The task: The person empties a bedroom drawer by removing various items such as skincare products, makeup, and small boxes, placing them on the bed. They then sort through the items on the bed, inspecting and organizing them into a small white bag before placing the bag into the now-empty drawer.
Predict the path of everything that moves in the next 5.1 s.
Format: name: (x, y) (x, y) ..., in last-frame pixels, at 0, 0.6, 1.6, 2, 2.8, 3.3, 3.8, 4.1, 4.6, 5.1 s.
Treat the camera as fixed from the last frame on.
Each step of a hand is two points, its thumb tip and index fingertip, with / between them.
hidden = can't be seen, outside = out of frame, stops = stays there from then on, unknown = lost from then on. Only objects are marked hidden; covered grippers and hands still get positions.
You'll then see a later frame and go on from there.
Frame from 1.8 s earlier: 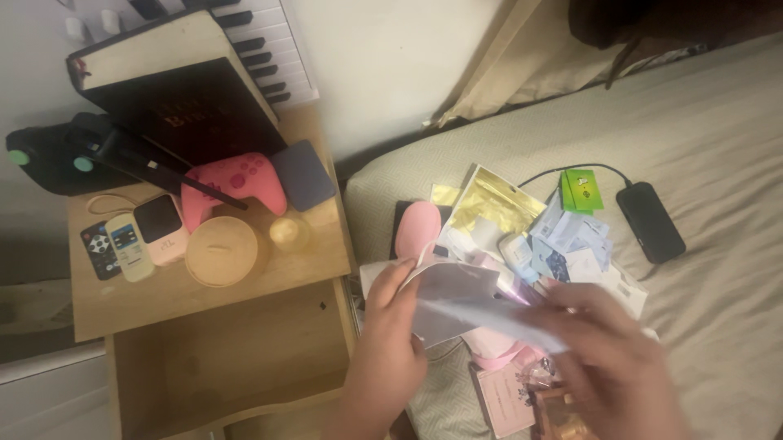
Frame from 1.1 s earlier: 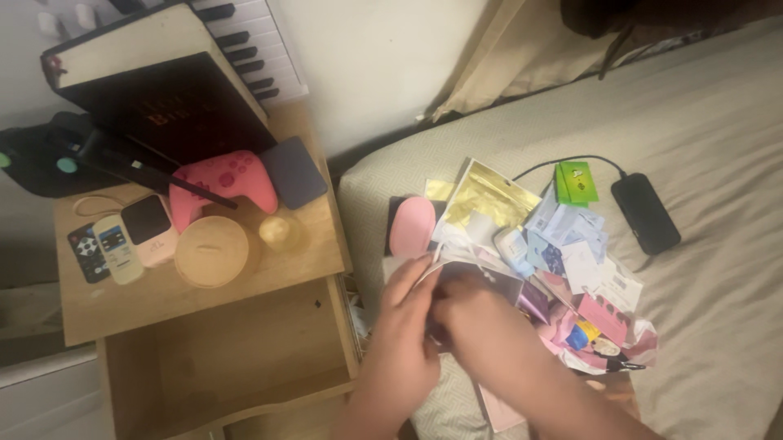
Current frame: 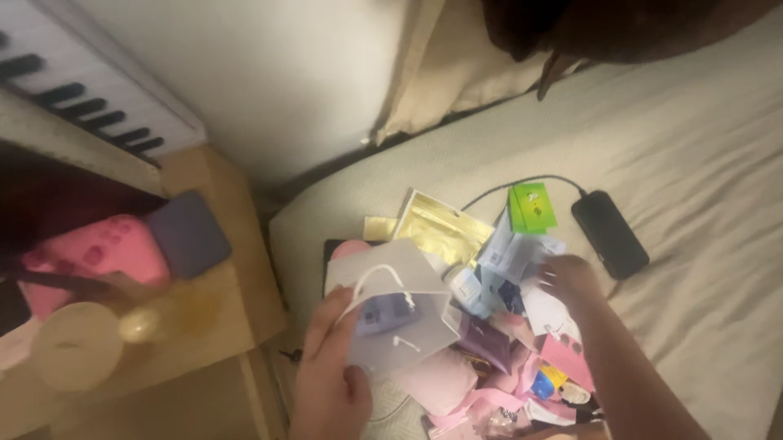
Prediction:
small white gift bag: (394, 308) (386, 302) (366, 309) (382, 309) (382, 326) (385, 321) (403, 343) (383, 332) (420, 344) (425, 319)
pale blue sachet: (514, 251) (532, 272) (395, 326) (389, 313) hidden hidden hidden hidden hidden hidden
pale blue sachet: (535, 264) (535, 264) (535, 264) (535, 264) (524, 248) (545, 266) (441, 356) (400, 351) hidden hidden
pale blue sachet: hidden hidden hidden hidden hidden hidden (530, 271) (530, 271) (530, 271) (519, 254)
left hand: (343, 367)/(360, 306) (352, 358)/(360, 290) (343, 370)/(345, 294) (359, 368)/(367, 296) (340, 382)/(357, 316) (349, 381)/(360, 311) (363, 380)/(379, 313) (363, 385)/(383, 317) (382, 385)/(406, 315) (381, 364)/(399, 298)
right hand: (532, 258)/(531, 245) (559, 303)/(561, 290) (448, 322)/(437, 316) (455, 341)/(448, 319) (519, 234)/(555, 222) (552, 265)/(540, 256) (484, 388)/(469, 354) (429, 384)/(408, 352) (503, 352)/(482, 332) (502, 255)/(566, 254)

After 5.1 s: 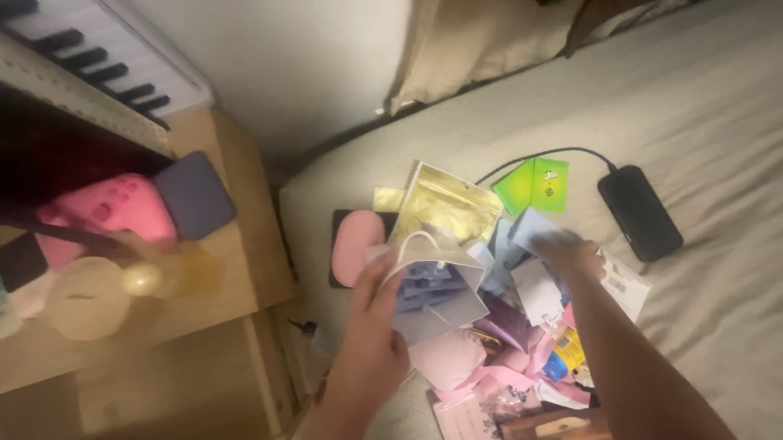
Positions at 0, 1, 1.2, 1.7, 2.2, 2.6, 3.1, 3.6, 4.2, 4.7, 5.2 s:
small white gift bag: (431, 291) (404, 309) (401, 307) (424, 291) (377, 325) (209, 387) (130, 431) (162, 409) (151, 411) (157, 409) (200, 382)
pale blue sachet: (538, 232) (420, 288) (413, 308) hidden hidden hidden hidden hidden hidden hidden hidden
blueberry face mask packet: (507, 254) (507, 254) (507, 254) (507, 254) (536, 244) (533, 277) outside outside outside hidden hidden
left hand: (384, 334)/(405, 268) (367, 330)/(374, 269) (367, 336)/(380, 273) (373, 339)/(388, 274) (310, 387)/(327, 309) outside/(142, 386) outside/(89, 410) (162, 430)/(154, 394) outside/(130, 399) (121, 413)/(121, 406) (170, 389)/(181, 380)
right hand: (520, 233)/(590, 235) (489, 320)/(458, 293) (468, 336)/(440, 309) (547, 244)/(546, 233) (539, 244)/(556, 249) (580, 273)/(575, 269) (301, 429)/(266, 417) outside (182, 420)/(180, 398) (187, 437)/(176, 418) outside/(197, 413)

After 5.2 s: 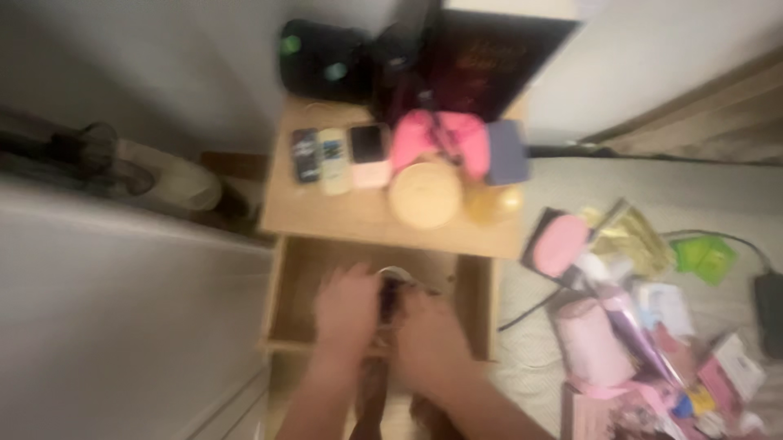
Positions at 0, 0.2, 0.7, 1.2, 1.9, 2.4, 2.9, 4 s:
small white gift bag: (394, 299) (380, 295) (368, 303) (594, 307) (578, 297) (592, 297) (594, 294) (619, 287)
bright green packet: (716, 259) (716, 259) (716, 259) (716, 259) (716, 259) (716, 259) (740, 303) (653, 290)
bright green packet: (688, 254) (688, 254) (688, 254) (688, 254) (688, 254) (688, 254) (743, 273) (677, 258)
left hand: (371, 294)/(374, 291) (357, 303)/(366, 281) (326, 315)/(341, 265) (552, 320)/(575, 275) (551, 311)/(563, 266) (563, 314)/(577, 266) (569, 309)/(581, 259) (615, 290)/(613, 265)
right hand: (389, 341)/(396, 323) (377, 336)/(389, 317) (502, 382)/(508, 367) (634, 382)/(629, 373) (678, 306)/(679, 299) (669, 270)/(678, 255) (735, 272)/(737, 269) (655, 308)/(655, 303)

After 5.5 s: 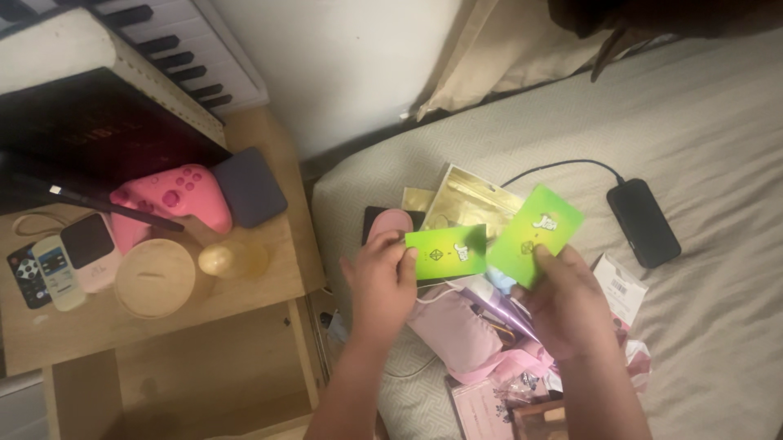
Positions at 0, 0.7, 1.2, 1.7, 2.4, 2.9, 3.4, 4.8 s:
small white gift bag: (428, 284) (429, 287) (438, 275) (430, 276) (430, 275) (431, 266) (412, 276) (199, 395)
bright green packet: (447, 253) (419, 249) (443, 248) (449, 271) hidden hidden hidden hidden
bright green packet: (533, 235) (463, 249) (448, 248) (452, 272) hidden hidden hidden hidden
left hand: (412, 253)/(409, 249) (414, 260)/(416, 247) (408, 262)/(415, 240) (396, 298)/(399, 247) (405, 303)/(414, 246) (404, 310)/(407, 247) (380, 304)/(383, 246) (178, 415)/(175, 369)
right hand: (534, 255)/(529, 239) (471, 261)/(486, 253) (478, 265)/(472, 227) (499, 278)/(479, 257) (444, 306)/(446, 308) (409, 306)/(414, 298) (493, 342)/(500, 316) (221, 414)/(228, 388)

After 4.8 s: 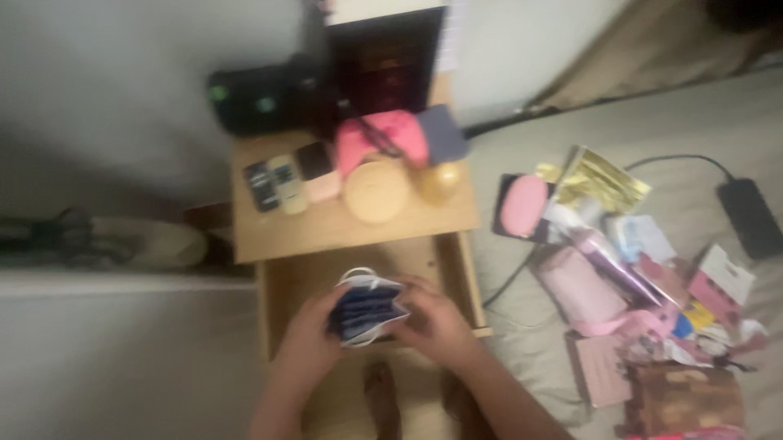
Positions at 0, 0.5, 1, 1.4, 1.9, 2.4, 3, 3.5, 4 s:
small white gift bag: (367, 310) (362, 316) (370, 318) (354, 310) (372, 311) (381, 301) (376, 316) (386, 312) (355, 290)
left hand: (339, 330)/(346, 287) (341, 323)/(336, 308) (343, 340)/(342, 327) (344, 325)/(338, 312) (355, 318)/(353, 314) (368, 324)/(370, 308) (364, 337)/(371, 322) (369, 348)/(377, 324) (348, 356)/(352, 340)
right hand: (390, 327)/(401, 304) (392, 316)/(388, 303) (413, 298)/(416, 293) (374, 308)/(377, 303) (389, 319)/(379, 308) (379, 334)/(389, 329) (397, 344)/(398, 343) (447, 296)/(431, 307) (381, 297)/(378, 278)

